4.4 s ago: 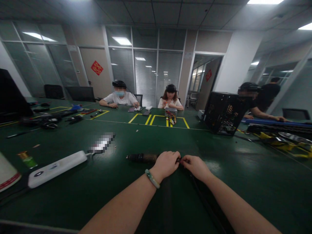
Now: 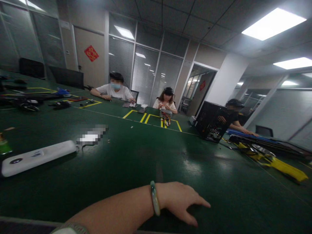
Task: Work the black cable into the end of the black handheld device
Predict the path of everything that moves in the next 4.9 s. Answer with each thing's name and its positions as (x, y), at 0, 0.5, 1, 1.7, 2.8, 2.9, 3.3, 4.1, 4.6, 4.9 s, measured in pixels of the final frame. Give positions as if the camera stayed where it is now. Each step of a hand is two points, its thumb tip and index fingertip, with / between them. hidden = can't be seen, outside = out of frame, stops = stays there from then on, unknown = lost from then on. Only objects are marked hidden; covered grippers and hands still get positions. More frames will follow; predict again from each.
black handheld electric screwdriver: hidden hidden (183, 166) (156, 151) (148, 151) (148, 151) (148, 153) (151, 157) stops
black cable: hidden hidden (238, 194) (194, 177) (194, 172) (194, 173) (195, 178) (193, 188) (181, 185) (182, 186)

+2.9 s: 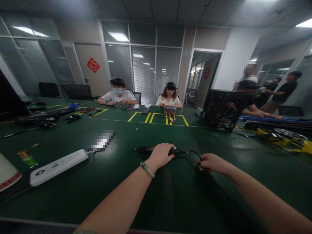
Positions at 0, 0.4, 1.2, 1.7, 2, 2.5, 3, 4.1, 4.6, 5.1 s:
black handheld electric screwdriver: (154, 150) (153, 152) (156, 156) (156, 157) (157, 158) (157, 158) (158, 158) (154, 156) stops
black cable: (205, 168) (206, 173) (205, 184) (192, 181) (191, 182) (195, 182) stops
left hand: (175, 156)/(175, 147) (179, 158)/(177, 147) (179, 161)/(181, 156) (181, 162)/(182, 157) (183, 161)/(182, 157) (183, 161)/(182, 159) (183, 161)/(183, 159) (178, 160)/(178, 157) (180, 159)/(181, 157) (181, 159)/(181, 157)
right hand: (201, 165)/(199, 165) (198, 165)/(195, 156) (192, 167)/(189, 168) (186, 152)/(188, 156) (185, 157)/(186, 160) (188, 165)/(187, 166) (189, 163)/(189, 164) (186, 163)/(185, 163) (185, 162)/(185, 163) (183, 160)/(184, 162)

